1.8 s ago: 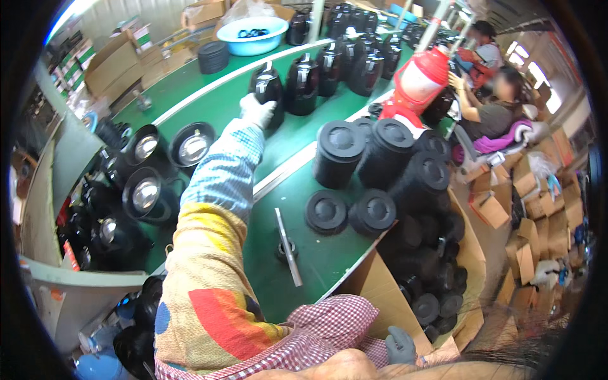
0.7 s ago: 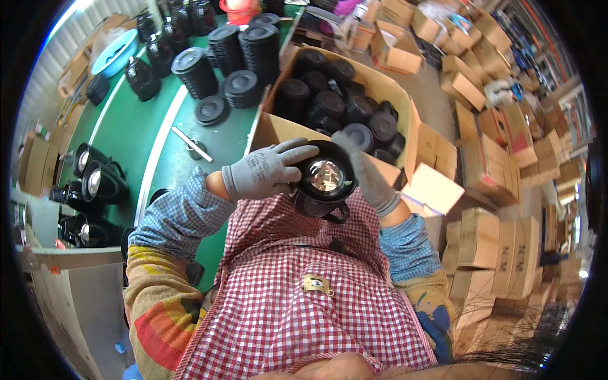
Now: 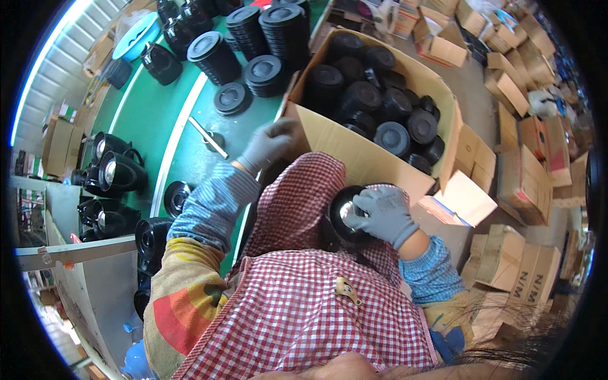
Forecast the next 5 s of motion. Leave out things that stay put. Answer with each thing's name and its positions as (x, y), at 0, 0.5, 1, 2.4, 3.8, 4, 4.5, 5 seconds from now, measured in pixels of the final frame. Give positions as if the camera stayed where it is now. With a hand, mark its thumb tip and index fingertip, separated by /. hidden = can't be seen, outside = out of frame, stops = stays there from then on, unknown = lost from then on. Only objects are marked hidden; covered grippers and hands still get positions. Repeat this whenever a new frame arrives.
glossy black thermos jug: (350, 217) (345, 213) (345, 213) (347, 223) (348, 215) (351, 222) (344, 222) (333, 229)
round black plastic base cap: (232, 98) (227, 104) (357, 188) (357, 206) (358, 197) (361, 204) (353, 204) hidden
left hand: (291, 139)/(294, 123) (223, 121)/(220, 107) (333, 184)/(353, 168) (348, 198)/(360, 194) (346, 183)/(355, 176) (342, 204)/(352, 184) (356, 182)/(366, 172) (380, 182)/(374, 177)
right hand: (350, 218)/(362, 208) (369, 180)/(368, 170) (389, 180)/(364, 181) (366, 201)/(366, 202) (365, 203)/(364, 179) (371, 199)/(365, 182) (359, 234)/(360, 178) (335, 245)/(324, 199)

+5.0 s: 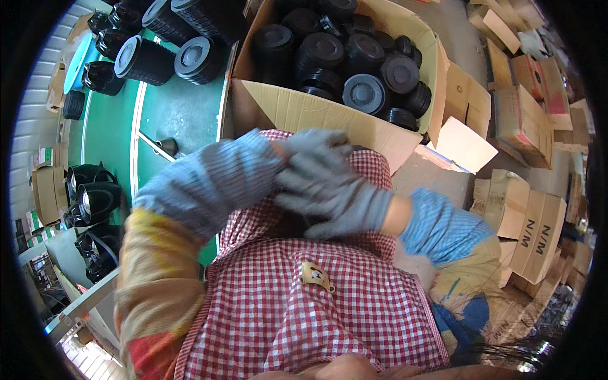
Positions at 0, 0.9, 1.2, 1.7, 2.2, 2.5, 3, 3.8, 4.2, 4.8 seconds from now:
glossy black thermos jug: (302, 218) (310, 210) (302, 227) (319, 203) stops
metal T-handle socket wrench: (161, 147) (161, 147) (161, 147) (161, 147) (189, 124) (313, 170) (328, 188) (325, 174) (321, 170) (317, 183)
left hand: (350, 154)/(343, 147) (353, 173)/(361, 162) (353, 169)/(352, 158) (290, 129)/(296, 112) (182, 138)/(174, 137) (301, 181)/(288, 166) (313, 190)/(313, 175) (323, 203)/(334, 178) (370, 244)/(366, 228) (288, 191)/(293, 157)
right hand: (303, 241)/(280, 192) (317, 226)/(291, 206) (291, 198)/(288, 169) (325, 213)/(316, 166) (322, 175)/(321, 124) (336, 176)/(322, 142) (342, 197)/(334, 168) (368, 144)/(301, 125) (316, 145)/(291, 152) (334, 190)/(335, 158)

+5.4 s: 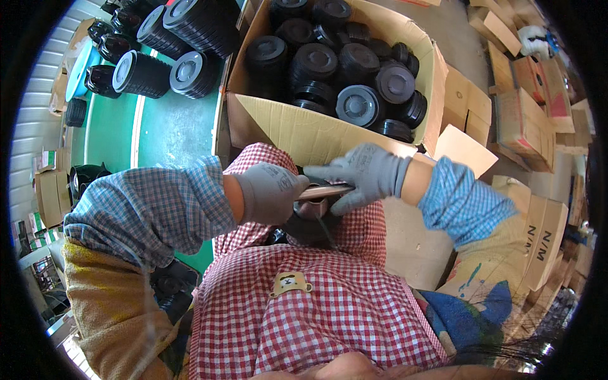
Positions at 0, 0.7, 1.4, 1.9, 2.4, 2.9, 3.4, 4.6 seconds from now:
glossy black thermos jug: (312, 224) (312, 224) (271, 193) (101, 124) (98, 110) (98, 104) stops
glossy black thermos jug: (99, 201) (99, 201) (99, 201) (99, 201) (99, 201) (96, 195) (256, 210) (296, 214)
metal T-handle socket wrench: (316, 195) (309, 178) (367, 141) (187, 141) (181, 140) stops
left hand: (282, 206)/(293, 191) (316, 165)/(330, 145) (246, 212)/(251, 201) (107, 133)/(108, 131) (110, 111)/(105, 116) (109, 197)/(100, 191) (244, 229)/(246, 217) (286, 244)/(288, 233)
right hand: (326, 212)/(310, 176) (303, 191)/(307, 175) (378, 162)/(386, 131) (211, 144)/(196, 127) (225, 144)/(216, 119) (291, 156)/(285, 133) (310, 171)/(305, 129) (306, 218)/(297, 193)

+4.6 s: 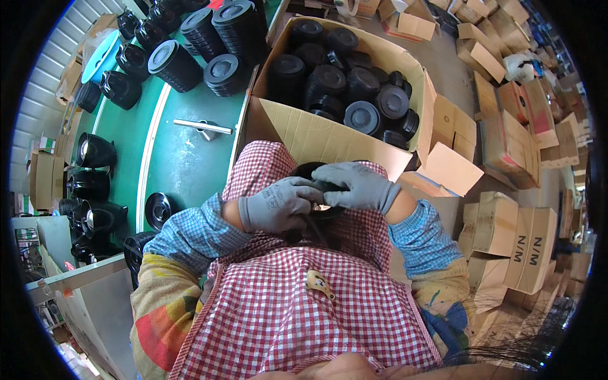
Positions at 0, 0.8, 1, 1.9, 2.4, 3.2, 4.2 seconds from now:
glossy black thermos jug: (318, 195) (322, 190) (321, 190) (327, 209) (326, 209) (330, 207) (327, 201)
round black plastic base cap: (221, 69) (221, 67) (220, 69) (334, 191) (333, 194) (338, 191) (332, 185)
left hand: (304, 227)/(308, 215) (226, 90)/(220, 65) (220, 88)/(217, 68) (323, 171)/(337, 174) (322, 182)/(335, 179) (334, 205)/(339, 152) (309, 169)/(318, 169)
right hand: (326, 200)/(317, 180) (323, 209)/(317, 175) (324, 206)/(318, 170) (353, 186)/(342, 186) (345, 190)/(343, 188) (365, 170)/(337, 159) (345, 178)/(339, 156)

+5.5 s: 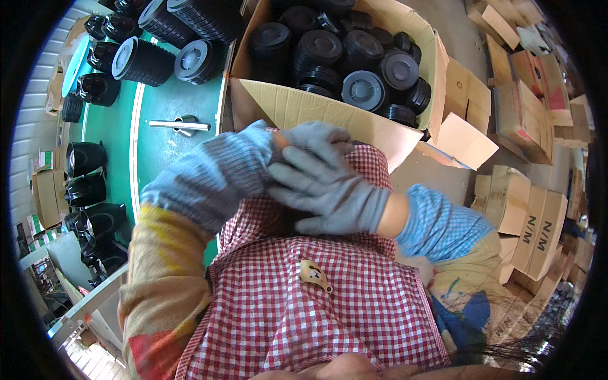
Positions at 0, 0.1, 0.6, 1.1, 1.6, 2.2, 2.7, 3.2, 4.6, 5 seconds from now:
glossy black thermos jug: (295, 218) (293, 216) (311, 205) (320, 202) (283, 190) (281, 193) (313, 212) (273, 208) (317, 194) (317, 194)
metal T-handle socket wrench: (182, 125) (182, 125) (182, 125) (182, 125) (182, 125) (182, 125) (182, 125) (182, 125) (327, 165) (330, 175)
left hand: (347, 154)/(348, 149) (350, 155)/(348, 149) (342, 163)/(352, 147) (305, 175)/(320, 146) (215, 171)/(234, 156) (222, 192)/(229, 149) (299, 179)/(311, 164) (344, 162)/(337, 157) (306, 172)/(299, 159) (315, 187)/(306, 178)
right hand: (309, 227)/(282, 195) (303, 226)/(280, 196) (322, 226)/(295, 192) (372, 170)/(376, 124) (318, 252)/(362, 177) (339, 256)/(378, 193) (332, 226)/(317, 158) (281, 231)/(263, 193) (348, 167)/(328, 141) (346, 180)/(326, 158)

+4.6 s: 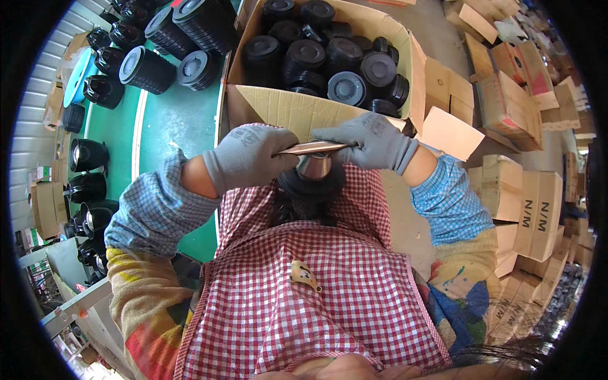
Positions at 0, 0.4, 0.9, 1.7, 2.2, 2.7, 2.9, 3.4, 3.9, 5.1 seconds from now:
round black plastic base cap: (312, 175) (312, 175) (312, 175) (312, 175) (312, 175) (312, 175) (312, 175) (297, 160) (305, 163) (310, 163)
metal T-handle socket wrench: (313, 153) (317, 164) (311, 160) (298, 140) (312, 149) (300, 137) (262, 109) (165, 142) (163, 151) (163, 151)
left hand: (294, 159)/(287, 149) (303, 173)/(295, 168) (297, 149)/(291, 155) (358, 214)/(358, 197) (342, 225)/(334, 212) (288, 155)/(293, 138) (235, 144)/(240, 119) (170, 155)/(163, 151) (276, 133)/(290, 126) (275, 146)/(297, 132)
right hand: (333, 154)/(313, 132) (334, 170)/(313, 150) (327, 175)/(298, 138) (340, 117)/(290, 118) (303, 138)/(312, 142) (316, 147)/(326, 131) (300, 119)/(302, 87) (313, 161)/(303, 141) (337, 163)/(322, 139) (329, 174)/(331, 141)

